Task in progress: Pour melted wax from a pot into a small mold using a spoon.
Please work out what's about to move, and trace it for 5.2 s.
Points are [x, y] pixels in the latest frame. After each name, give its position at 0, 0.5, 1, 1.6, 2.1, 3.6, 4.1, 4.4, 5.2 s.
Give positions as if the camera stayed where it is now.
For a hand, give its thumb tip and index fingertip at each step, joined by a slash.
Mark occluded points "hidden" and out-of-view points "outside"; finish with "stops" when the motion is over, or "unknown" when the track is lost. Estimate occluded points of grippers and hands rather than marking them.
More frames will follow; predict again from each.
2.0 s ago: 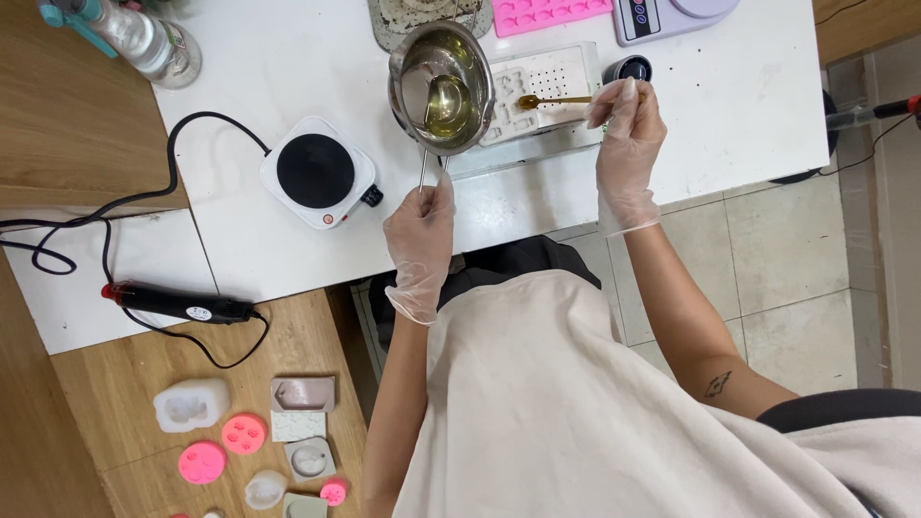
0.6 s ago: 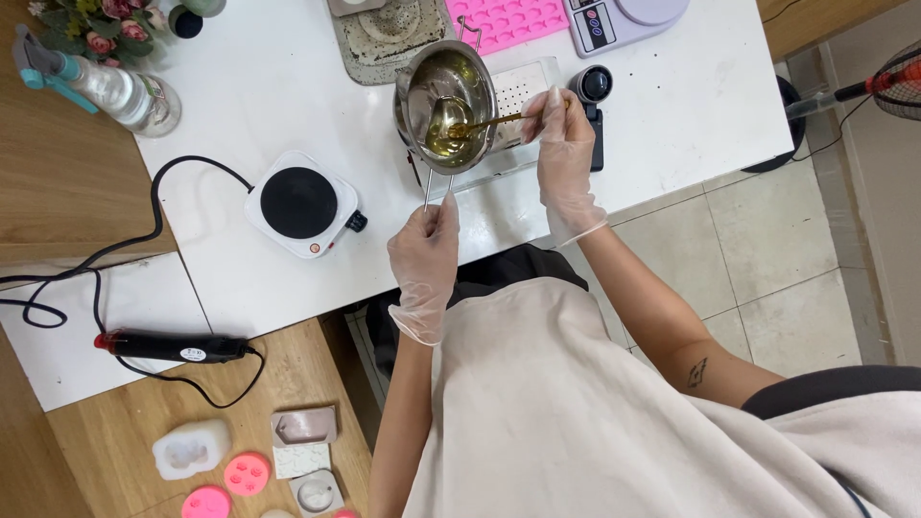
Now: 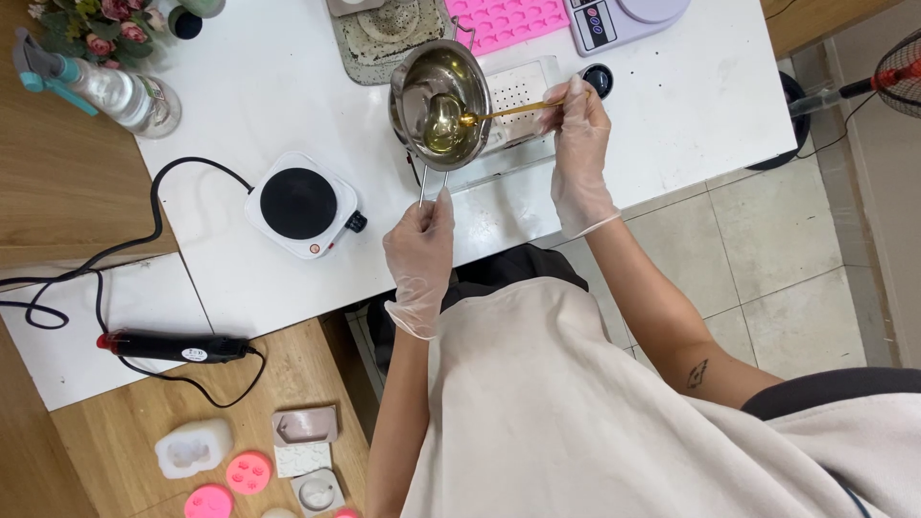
stainless steel melting pot: [439, 108] [408, 109] [415, 112] [419, 112] [441, 111] [414, 114] [413, 114] [413, 115] [401, 133]
small gold spoon: [515, 111] [532, 112] [526, 116] [529, 107] [501, 116] [524, 115] [525, 118] [538, 107] [471, 135]
left hand: [447, 199]/[446, 224] [423, 198]/[425, 227] [427, 200]/[430, 227] [431, 201]/[431, 228] [449, 200]/[447, 227] [425, 203]/[425, 233] [424, 204]/[426, 234] [425, 205]/[425, 235] [417, 221]/[424, 251]
right hand: [579, 83]/[552, 98] [596, 86]/[570, 102] [563, 108]/[549, 125] [594, 84]/[569, 99] [549, 95]/[532, 110] [565, 106]/[552, 121] [558, 108]/[547, 121] [601, 84]/[573, 99] [514, 122]/[498, 136]

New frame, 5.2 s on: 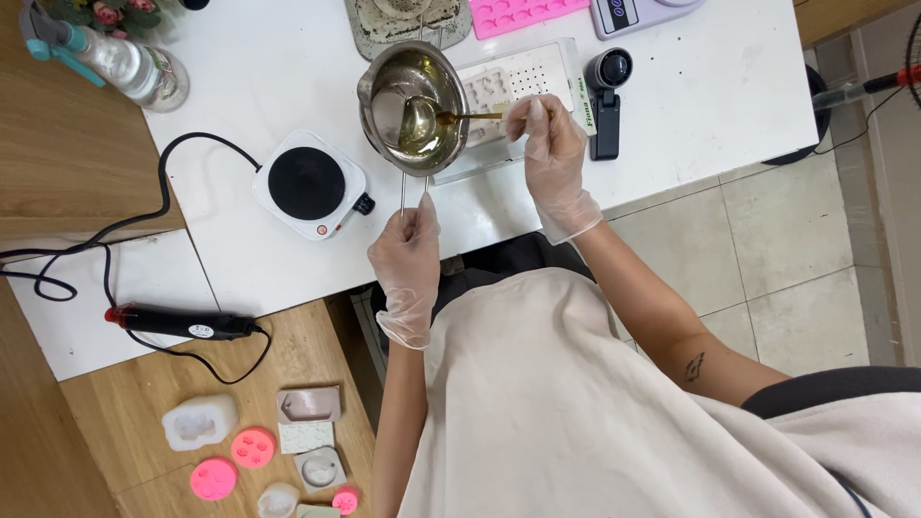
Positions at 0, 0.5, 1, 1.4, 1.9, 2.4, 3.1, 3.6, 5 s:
stainless steel melting pot: [413, 111] [409, 176] [413, 177] [402, 174] [414, 154] [407, 136] [401, 127] [400, 128] [416, 124]
small gold spoon: [486, 115] [455, 183] [457, 181] [448, 184] [468, 159] [491, 137] [524, 123] [520, 121] [479, 125]
left hand: [427, 203]/[433, 234] [425, 261]/[433, 289] [426, 260]/[438, 284] [420, 256]/[432, 284] [426, 241]/[436, 268] [421, 222]/[433, 247] [420, 215]/[427, 241] [420, 214]/[425, 241] [431, 214]/[434, 242]
right hand: [532, 103]/[514, 117] [503, 160]/[481, 185] [501, 150]/[480, 169] [487, 158]/[470, 170] [515, 132]/[493, 152] [553, 103]/[528, 123] [589, 98]/[564, 111] [571, 106]/[553, 117] [530, 103]/[513, 116]

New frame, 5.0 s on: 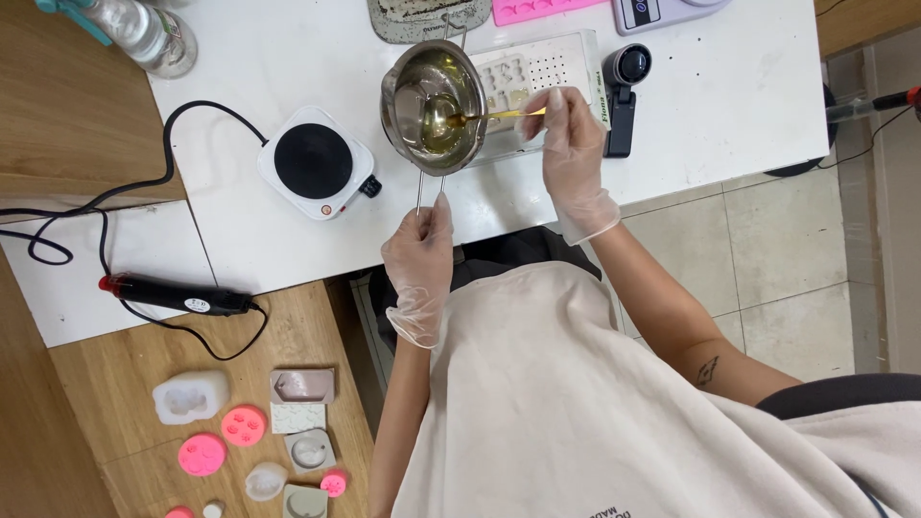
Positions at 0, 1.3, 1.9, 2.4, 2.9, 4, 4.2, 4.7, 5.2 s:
stainless steel melting pot: [435, 109] [424, 102] [420, 105] [421, 105] [434, 104] [418, 98] stops
small gold spoon: [499, 115] [543, 107] [531, 115] [545, 104] [513, 99] [539, 105] [539, 107] [537, 109] [553, 96]
right hand: [554, 96]/[535, 108] [612, 82]/[584, 98] [571, 103]/[555, 121] [610, 76]/[583, 96] [582, 71]/[558, 84] [608, 76]/[580, 95] [604, 82]/[578, 97] [588, 89]/[572, 105] [623, 68]/[592, 87]

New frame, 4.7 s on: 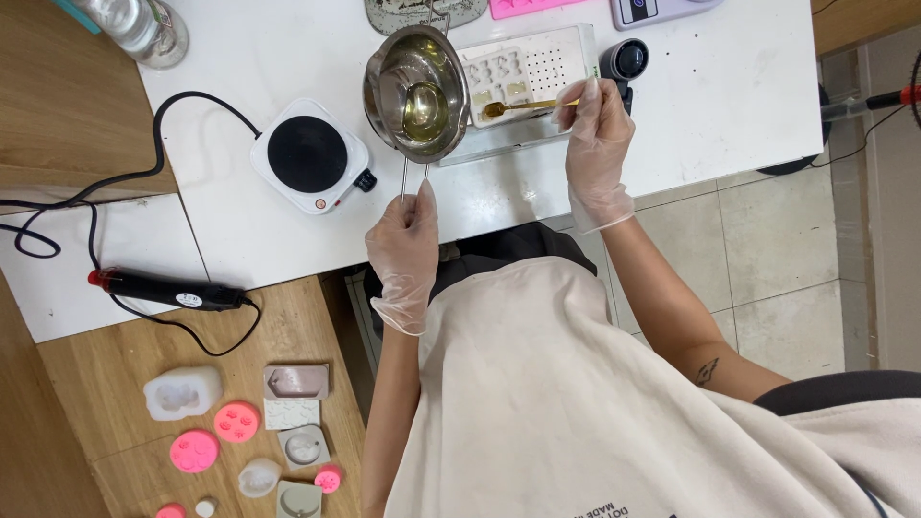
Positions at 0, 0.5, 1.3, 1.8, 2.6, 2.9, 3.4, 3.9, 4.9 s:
stainless steel melting pot: [416, 96] [414, 98] [445, 82] [459, 68] [430, 78] [430, 80] [429, 82] [435, 81] [444, 76]
small gold spoon: [535, 105] [551, 93] [509, 84] [509, 84] [558, 87] [558, 85] [541, 98] [551, 68] [528, 82]
left hand: [427, 191]/[427, 222] [426, 192]/[426, 224] [452, 185]/[448, 219] [461, 171]/[454, 204] [440, 171]/[437, 207] [439, 174]/[437, 209] [438, 176]/[436, 209] [444, 176]/[441, 209] [447, 176]/[441, 207]
right hand: [587, 85]/[570, 101] [621, 64]/[590, 84] [567, 54]/[546, 68] [575, 44]/[551, 66] [625, 59]/[597, 76] [617, 61]/[591, 77] [573, 91]/[564, 102] [627, 43]/[596, 58] [596, 53]/[567, 74]

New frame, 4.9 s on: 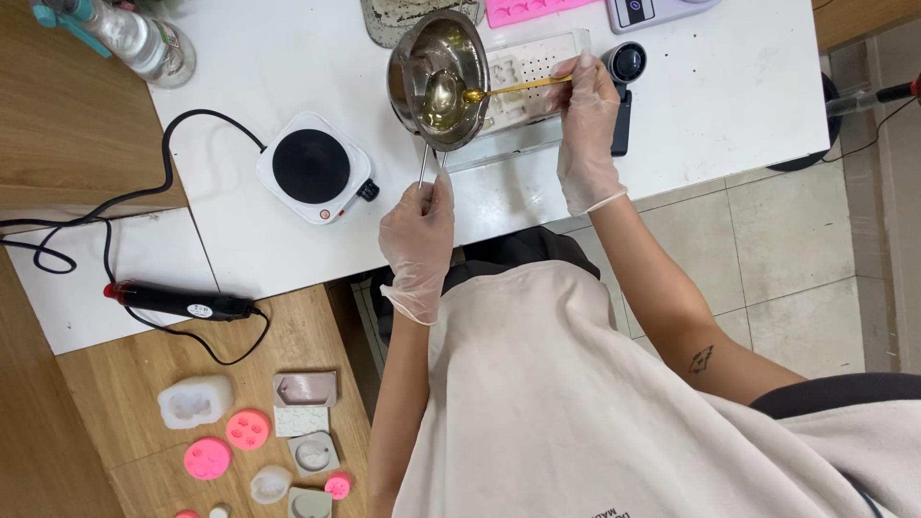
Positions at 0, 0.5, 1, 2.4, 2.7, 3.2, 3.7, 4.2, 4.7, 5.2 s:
small gold spoon: [521, 86] [549, 87] [549, 88] [566, 94] [560, 101] [549, 111] [566, 76] [504, 87] [525, 85] [559, 97]
right hand: [587, 56]/[559, 77] [615, 59]/[588, 78] [610, 62]/[585, 76] [636, 67]/[611, 81] [606, 85]/[590, 99] [582, 108]/[574, 119] [643, 49]/[610, 70] [552, 60]/[532, 79] [591, 50]/[564, 72] [628, 66]/[599, 87]

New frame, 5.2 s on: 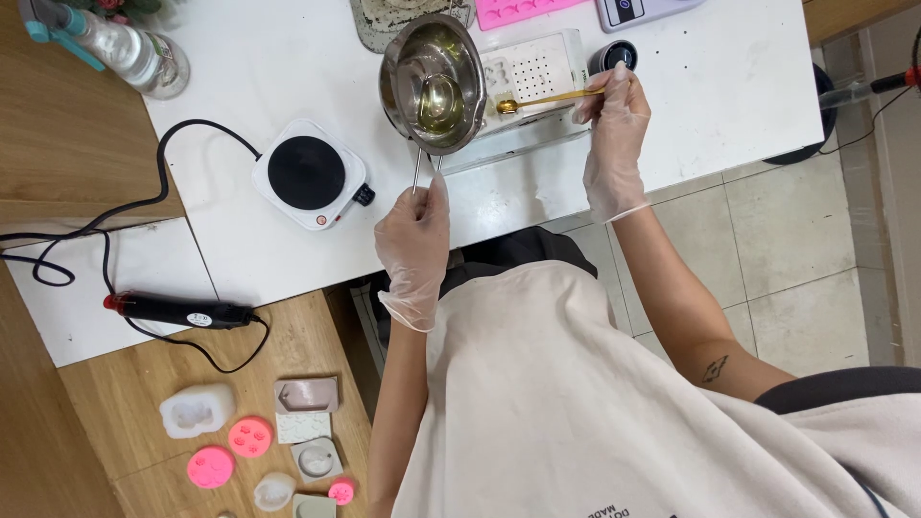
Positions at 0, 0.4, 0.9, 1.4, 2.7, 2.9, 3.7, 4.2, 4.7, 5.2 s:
stainless steel melting pot: [433, 86] [431, 89] [431, 91] [428, 91] [452, 86] [459, 89] [433, 90] stops
small gold spoon: [554, 98] [558, 100] [556, 101] [545, 113] [507, 88] [511, 93] [560, 95] stops
right hand: [622, 66]/[594, 87] [626, 69]/[597, 89] [614, 75]/[591, 93] [575, 107]/[568, 122] [556, 52]/[535, 74] [573, 47]/[550, 70] [625, 60]/[598, 82] [620, 65]/[595, 84] [621, 62]/[596, 82] [633, 57]/[605, 78]

